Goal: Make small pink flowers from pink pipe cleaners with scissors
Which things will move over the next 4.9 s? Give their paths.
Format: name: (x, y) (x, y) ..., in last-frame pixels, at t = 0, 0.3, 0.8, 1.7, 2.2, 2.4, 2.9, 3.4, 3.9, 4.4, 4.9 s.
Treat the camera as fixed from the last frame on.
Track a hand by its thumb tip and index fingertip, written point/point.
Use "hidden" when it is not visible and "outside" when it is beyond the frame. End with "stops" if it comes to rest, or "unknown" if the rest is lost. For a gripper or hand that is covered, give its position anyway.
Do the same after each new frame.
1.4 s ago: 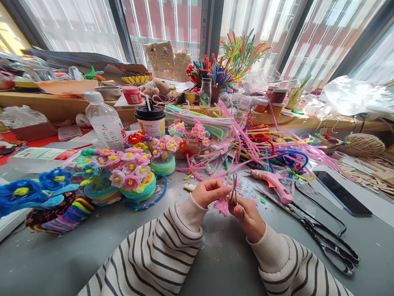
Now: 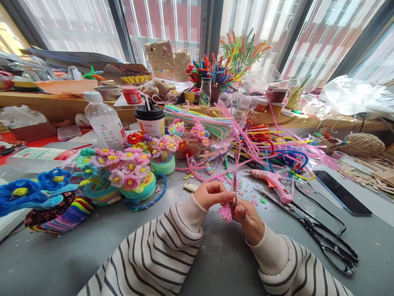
pink pipe cleaner flower: (225, 212) (226, 211) (225, 211) (221, 209) (222, 208) (221, 208) (221, 208) (220, 206) (221, 209) stops
left hand: (235, 195)/(225, 201) (234, 195)/(227, 201) (232, 193)/(231, 201) (230, 190)/(230, 201) (231, 190)/(230, 200) (230, 189)/(228, 200) (230, 189)/(227, 201) (229, 187)/(226, 199) (231, 192)/(228, 203) stops
right hand: (239, 208)/(234, 217) (237, 206)/(230, 214) (235, 206)/(229, 215) (236, 205)/(228, 215) (231, 204)/(228, 213) (230, 205)/(230, 215) (228, 203)/(229, 217) (229, 203)/(230, 218) (233, 204)/(228, 215) (229, 201)/(234, 217) (233, 203)/(230, 213)

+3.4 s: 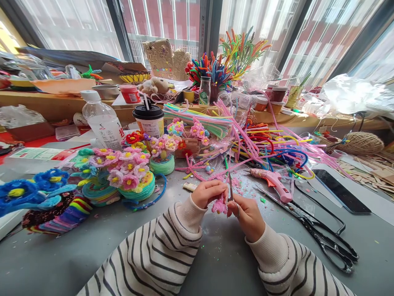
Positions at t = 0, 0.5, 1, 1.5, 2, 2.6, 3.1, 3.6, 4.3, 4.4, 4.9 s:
pink pipe cleaner flower: (220, 206) (220, 209) (220, 208) (221, 209) (223, 207) (222, 211) (223, 214) (224, 216) stops
left hand: (228, 187)/(226, 199) (231, 191)/(227, 202) (229, 188)/(226, 199) (231, 190)/(228, 202) (231, 189)/(227, 199) (234, 193)/(228, 204) (234, 194)/(226, 203) (236, 196)/(228, 205) stops
right hand: (228, 203)/(230, 218) (232, 203)/(228, 215) (229, 201)/(233, 217) (232, 203)/(230, 213) (229, 200)/(232, 214) (231, 199)/(235, 214) (240, 201)/(229, 211) (235, 200)/(229, 214) (237, 197)/(230, 213) (235, 197)/(229, 213) (234, 198)/(229, 211)

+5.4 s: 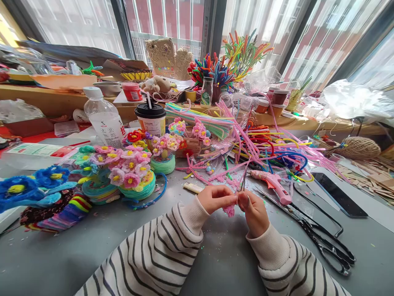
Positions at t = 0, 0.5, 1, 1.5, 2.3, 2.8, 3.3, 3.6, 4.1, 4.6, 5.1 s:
small metal scissors: (243, 184) (251, 182) (254, 182) (250, 182) (223, 203) (222, 207) stops
pink pipe cleaner flower: (229, 209) (234, 199) (228, 187) (213, 170) (218, 178) (214, 178) (211, 176) stops
left hand: (239, 198)/(235, 202) (240, 205)/(235, 198) (235, 195)/(229, 185) (216, 172)/(212, 162) (217, 176)/(216, 169) (217, 175)/(212, 171) (214, 171)/(207, 169) (216, 172)/(209, 170) (218, 174)/(210, 172) (214, 171)/(205, 169) (218, 173)/(208, 170)
right hand: (241, 193)/(240, 207) (246, 189)/(241, 199) (251, 187)/(241, 195) (251, 191)/(239, 201) (233, 217)/(220, 231) (222, 219)/(224, 234) (216, 216)/(233, 226) (222, 215)/(223, 231) (219, 216)/(224, 231) stops

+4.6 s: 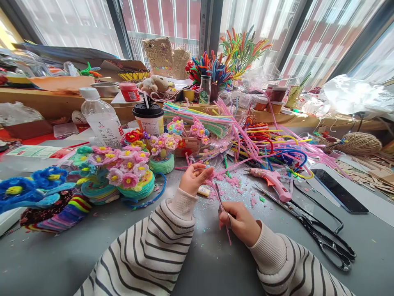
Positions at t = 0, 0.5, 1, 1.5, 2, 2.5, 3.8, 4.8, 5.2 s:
small metal scissors: (221, 204) (220, 203) (220, 203) (221, 204) (223, 202) (221, 204) (229, 196) (220, 206) (220, 205)
left hand: (213, 169)/(204, 168) (216, 171)/(207, 169) (215, 171)/(207, 168) (216, 171)/(207, 168) (211, 167)/(207, 166) (215, 171)/(213, 167) (217, 173)/(214, 164) (218, 174)/(214, 167) (216, 173)/(211, 167)
right hand: (219, 214)/(226, 227) (218, 212)/(225, 227) (217, 211)/(228, 226) (219, 213)/(226, 227) (221, 211)/(229, 224) (217, 215)/(228, 226) (223, 201)/(219, 214) (227, 226)/(216, 237) (219, 220)/(225, 232)

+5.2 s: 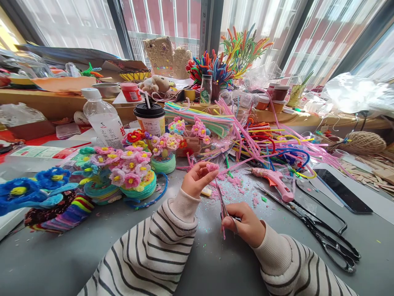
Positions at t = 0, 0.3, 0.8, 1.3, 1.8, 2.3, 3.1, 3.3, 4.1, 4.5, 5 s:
small metal scissors: (222, 206) (222, 205) (222, 204) (225, 203) (225, 202) (231, 198) (233, 197) (234, 196) (237, 192) (237, 192) (227, 201)
pink pipe cleaner flower: (212, 169) (209, 167) (212, 167) (216, 169) (216, 171) (211, 165) (210, 165) (213, 163) (210, 161) (210, 158) (204, 160)
left hand: (218, 173)/(213, 167) (216, 171)/(209, 165) (210, 166)/(210, 164) (215, 169)/(214, 166) (219, 173)/(216, 168) (214, 169)/(210, 162) (222, 176)/(209, 162) (223, 177)/(212, 166) (222, 176)/(211, 168) (218, 172)/(207, 165) (215, 171)/(201, 163)
right hand: (222, 220)/(228, 233) (219, 215)/(230, 229) (218, 215)/(232, 227) (230, 216)/(224, 231) (224, 214)/(229, 229) (225, 207)/(225, 222) (221, 209)/(222, 216) (221, 207)/(221, 214) (225, 200)/(226, 207) (224, 201)/(224, 209) (221, 209)/(225, 221)

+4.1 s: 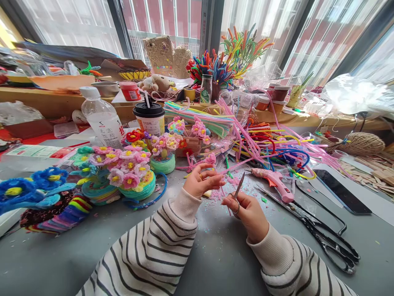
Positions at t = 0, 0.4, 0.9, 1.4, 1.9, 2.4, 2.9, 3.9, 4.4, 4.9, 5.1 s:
small metal scissors: (237, 192) (237, 193) (227, 201) (222, 207) (223, 206) (223, 205) (223, 205) (223, 204) (239, 192) (237, 192) (233, 194)
left hand: (223, 177)/(211, 168) (218, 172)/(207, 165) (215, 171)/(200, 163) (218, 174)/(204, 165) (214, 170)/(200, 163) (218, 173)/(204, 165) (216, 172)/(203, 164) (218, 173)/(205, 163) (216, 172)/(203, 163) (221, 175)/(211, 165) (220, 175)/(209, 165)
right hand: (225, 200)/(226, 208) (224, 202)/(223, 210) (221, 210)/(225, 222) (222, 222)/(226, 231) (216, 215)/(233, 225) (219, 218)/(229, 226) (216, 214)/(233, 223) (218, 213)/(235, 225) (226, 200)/(226, 208) (226, 199)/(222, 207) (230, 200)/(225, 215)

